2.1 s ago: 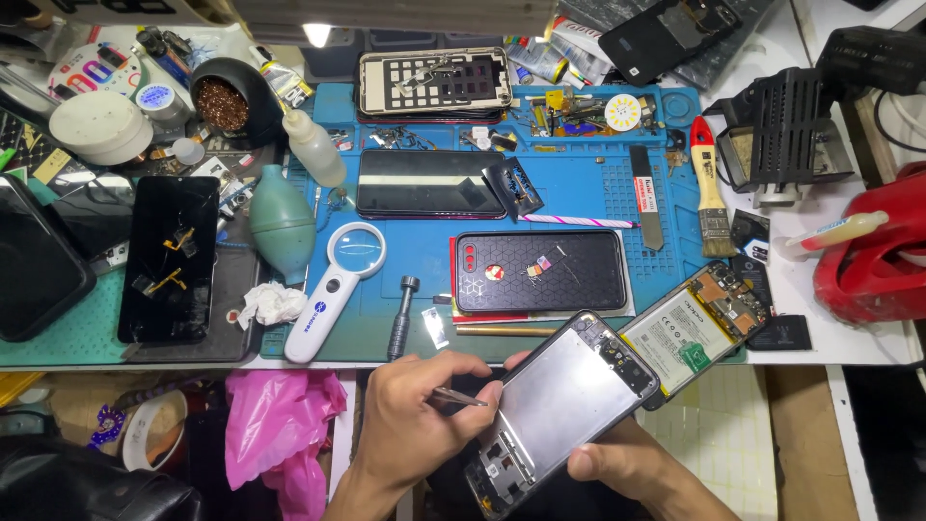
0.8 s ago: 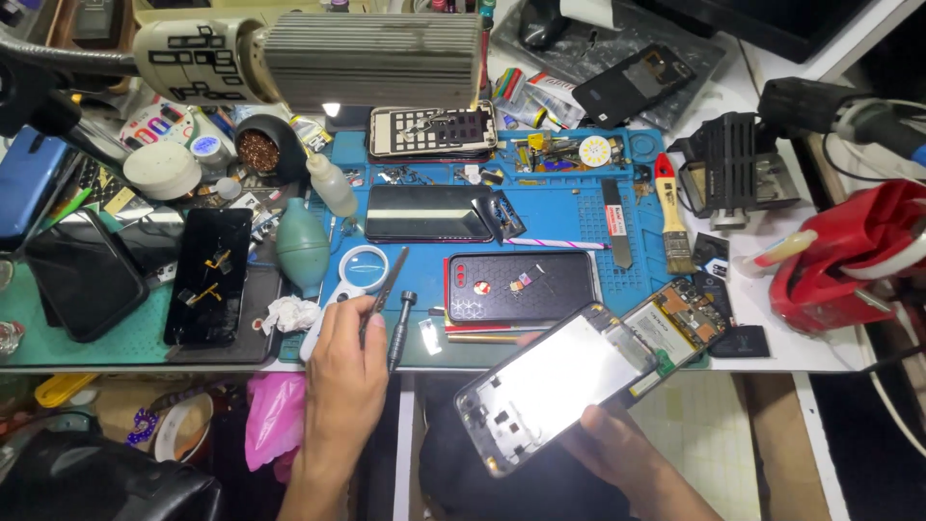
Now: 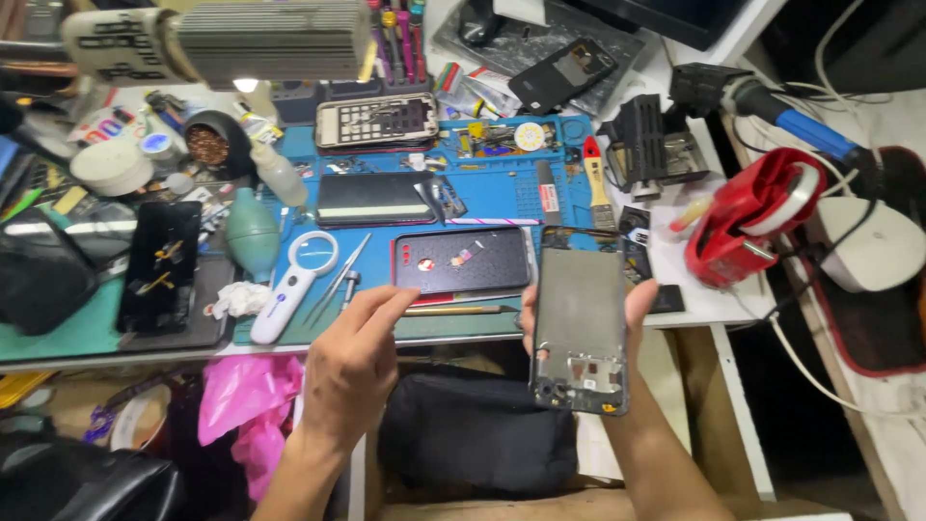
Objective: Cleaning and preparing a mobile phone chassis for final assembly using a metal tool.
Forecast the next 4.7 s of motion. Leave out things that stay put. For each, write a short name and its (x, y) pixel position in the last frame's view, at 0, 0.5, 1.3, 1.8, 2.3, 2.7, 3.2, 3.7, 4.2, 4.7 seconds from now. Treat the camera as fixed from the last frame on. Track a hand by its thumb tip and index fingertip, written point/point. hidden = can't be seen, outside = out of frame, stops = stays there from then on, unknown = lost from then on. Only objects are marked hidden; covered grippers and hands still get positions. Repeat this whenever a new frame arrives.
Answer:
black phone chassis with silver inner plate: (580, 318) (563, 356) (542, 350) (505, 439) (429, 421) (426, 359) (464, 338) (479, 332) (499, 318) (466, 364)
left hand: (378, 327)/(411, 289) (391, 321)/(410, 298) (456, 423)/(402, 318) (431, 453)/(480, 333) (350, 479)/(387, 355) (380, 423)/(369, 313) (439, 409)/(397, 307) (480, 340)/(474, 344) (361, 334)/(352, 349) (351, 329)/(351, 327)
right hand: (657, 292)/(529, 298) (617, 296)/(520, 369) (595, 300)/(490, 355) (514, 343)/(429, 439) (443, 352)/(402, 379) (471, 395)/(423, 358) (487, 358)/(443, 327) (489, 366)/(453, 334) (531, 334)/(493, 307) (505, 358)/(459, 304)

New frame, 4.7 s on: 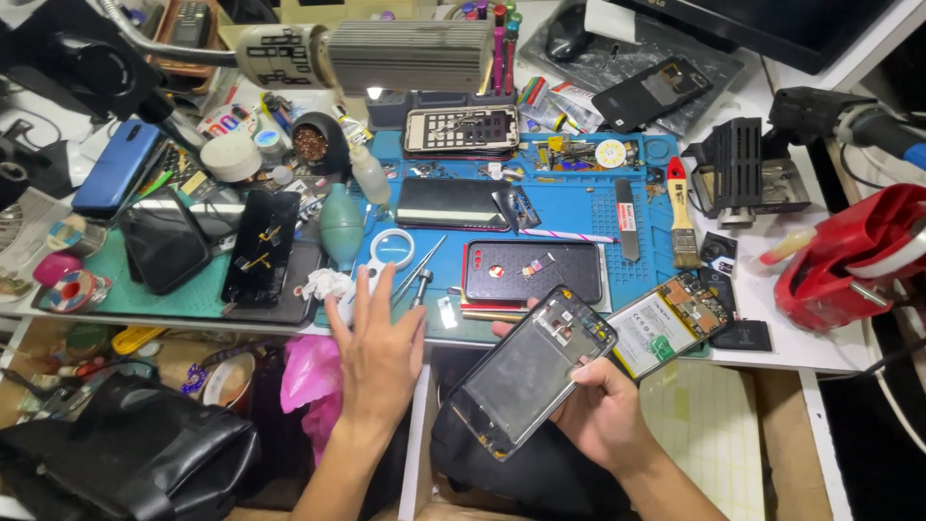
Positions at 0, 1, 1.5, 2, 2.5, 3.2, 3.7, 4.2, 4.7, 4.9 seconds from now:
black phone chassis with silver inner plate: (532, 372) (532, 376) (527, 378) (544, 376) (550, 390) (528, 375) stops
metal tweezers: (414, 272) (414, 272) (414, 272) (414, 272) (413, 261) (436, 383) (434, 392) (440, 403) stops
left hand: (423, 324)/(423, 322) (498, 349)/(499, 352) (518, 329)/(519, 324) (382, 295)/(390, 291) (391, 293)/(386, 290) (473, 371)/(477, 358) (473, 377)/(479, 365) (478, 381)/(483, 371) stops
right hand: (574, 371)/(530, 312) (529, 394)/(523, 323) (511, 406)/(523, 322) (568, 370)/(523, 320) (585, 392)/(524, 326) (538, 395)/(522, 323) (536, 397)/(521, 323) stops

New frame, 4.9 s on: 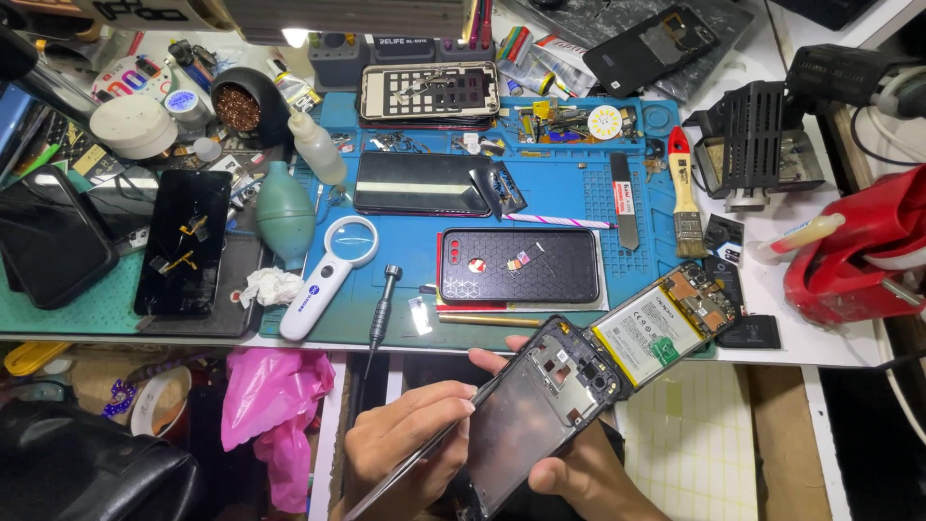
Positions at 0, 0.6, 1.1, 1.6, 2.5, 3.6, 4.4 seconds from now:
black phone chassis with silver inner plate: (527, 418) (509, 425) (518, 417) (521, 422) (513, 430) (516, 435) (520, 434)
metal tweezers: (417, 453) (396, 423) (392, 418) (408, 460) (407, 415) (421, 453) (420, 446)
left hand: (463, 418)/(470, 409) (441, 408)/(453, 399) (437, 403)/(448, 396) (453, 433)/(461, 414) (446, 400)/(458, 394) (471, 410)/(477, 401) (466, 412)/(473, 394)
right hand: (544, 474)/(512, 344) (519, 468)/(496, 353) (537, 455)/(504, 344) (538, 472)/(504, 349) (530, 473)/(496, 354) (524, 499)/(490, 361) (524, 505)/(495, 362)

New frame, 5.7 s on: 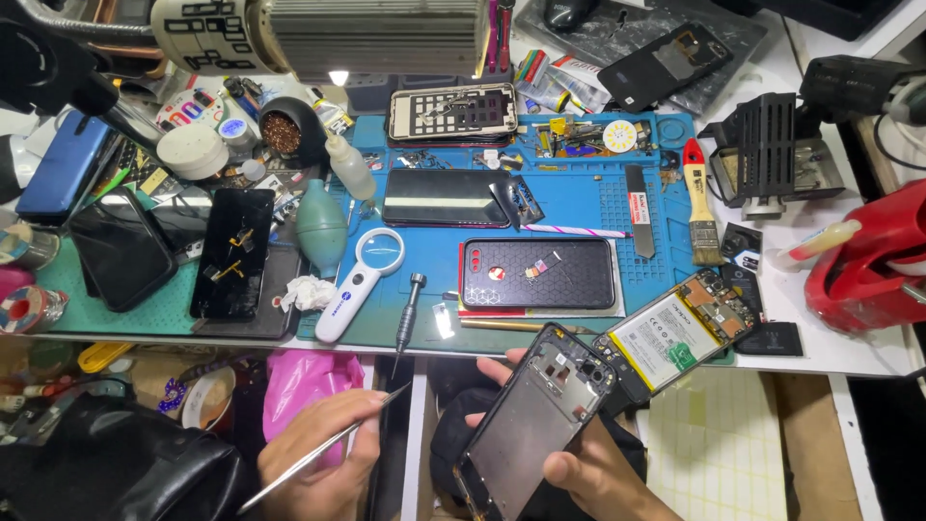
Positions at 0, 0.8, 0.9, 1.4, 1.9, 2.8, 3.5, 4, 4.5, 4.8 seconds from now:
black phone chassis with silver inner plate: (532, 424) (525, 435) (525, 435) (519, 438) (528, 437) stops
metal tweezers: (318, 452) (441, 467) (442, 467) (424, 458) (302, 456) (427, 495) (396, 472) (426, 467) (428, 469) (439, 469)
left hand: (374, 411)/(378, 398) (481, 432)/(492, 410) (481, 434)/(493, 411) (465, 421)/(479, 410) (360, 422)/(360, 404) (465, 465)/(482, 453) (459, 436)/(467, 433) (465, 442)/(470, 434) (467, 443)/(470, 435) (468, 448)/(475, 439)
right hand: (552, 461)/(512, 354) (534, 491)/(494, 371) (536, 491)/(494, 372) (535, 494)/(492, 375) (554, 483)/(500, 368) (550, 486)/(504, 367) (541, 491)/(504, 368) stops

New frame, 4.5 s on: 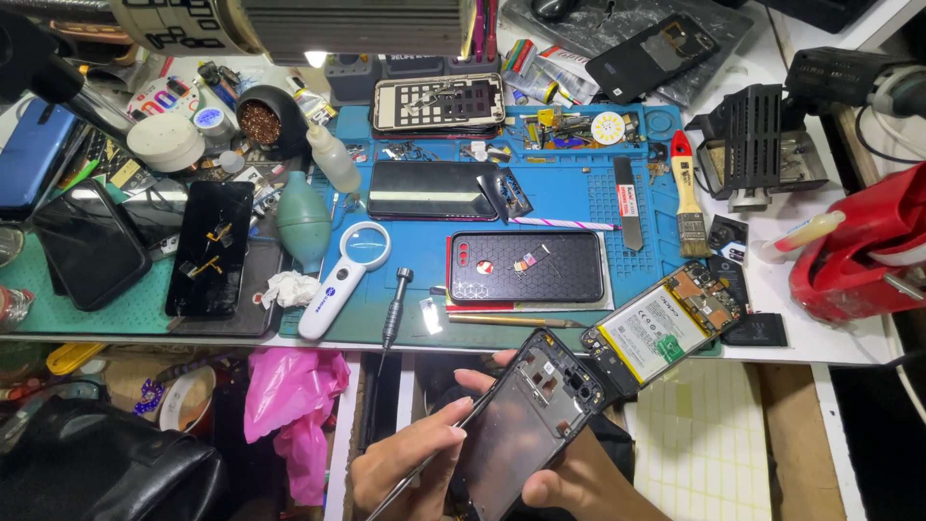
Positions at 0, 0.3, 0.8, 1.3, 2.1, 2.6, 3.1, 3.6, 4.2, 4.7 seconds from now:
black phone chassis with silver inner plate: (521, 427) (522, 425) (523, 427) (522, 427) (508, 450) (519, 429) (522, 457) (517, 474) (528, 454) (561, 408)
metal tweezers: (420, 466) (430, 466) (434, 452) (440, 456) (442, 443) (506, 409) (361, 426) (467, 458) (281, 453) (472, 383)
left hand: (460, 439)/(463, 430) (461, 444)/(468, 435) (463, 436)/(465, 425) (463, 441)/(471, 435) (471, 433)/(462, 406) (483, 386)/(477, 408) (387, 415)/(374, 431) (480, 429)/(485, 437) (262, 455)/(340, 410) (499, 384)/(500, 350)
right hand: (539, 486)/(497, 361) (538, 486)/(497, 361) (538, 483)/(499, 358) (545, 474)/(495, 362) (511, 517)/(484, 382) (507, 487)/(492, 363) (559, 481)/(494, 373) outside/(469, 400) (572, 485)/(500, 366) (592, 435)/(535, 326)

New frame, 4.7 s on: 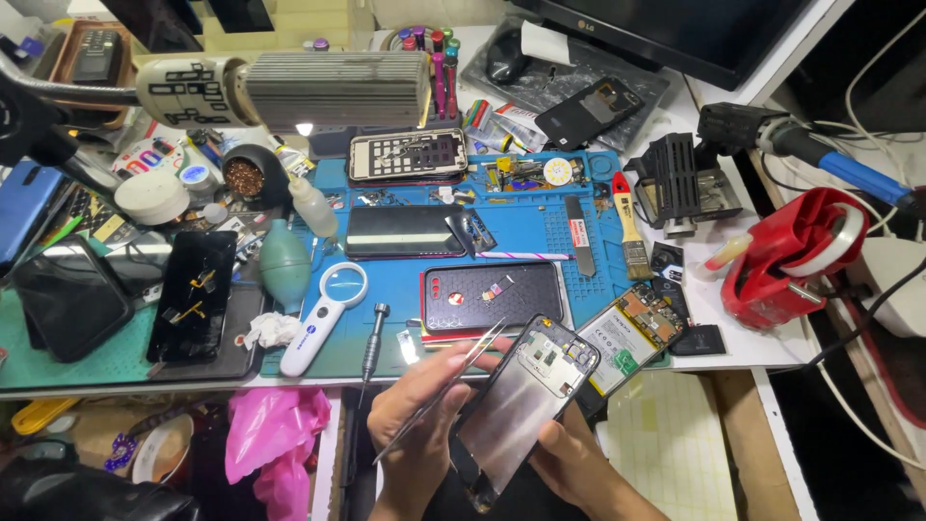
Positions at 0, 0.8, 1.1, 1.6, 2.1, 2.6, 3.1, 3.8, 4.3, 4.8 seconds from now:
metal tweezers: (441, 392) (445, 402) (379, 400) (402, 415) (353, 405) (426, 428) (430, 428) (419, 433) (420, 431) (398, 422)
left hand: (465, 391)/(465, 361) (468, 390)/(472, 373) (407, 384)/(417, 371) (434, 396)/(444, 383) (379, 391)/(383, 374) (465, 405)/(468, 391) (468, 402)/(474, 391) (460, 411)/(466, 398) (464, 412)/(468, 400) (436, 400)/(437, 388)
right hand: (546, 427)/(498, 343) (543, 422)/(503, 339) (569, 435)/(495, 352) (580, 440)/(483, 360) (558, 434)/(477, 353) (527, 431)/(478, 354) (536, 428)/(483, 352) (547, 418)/(503, 341) stops

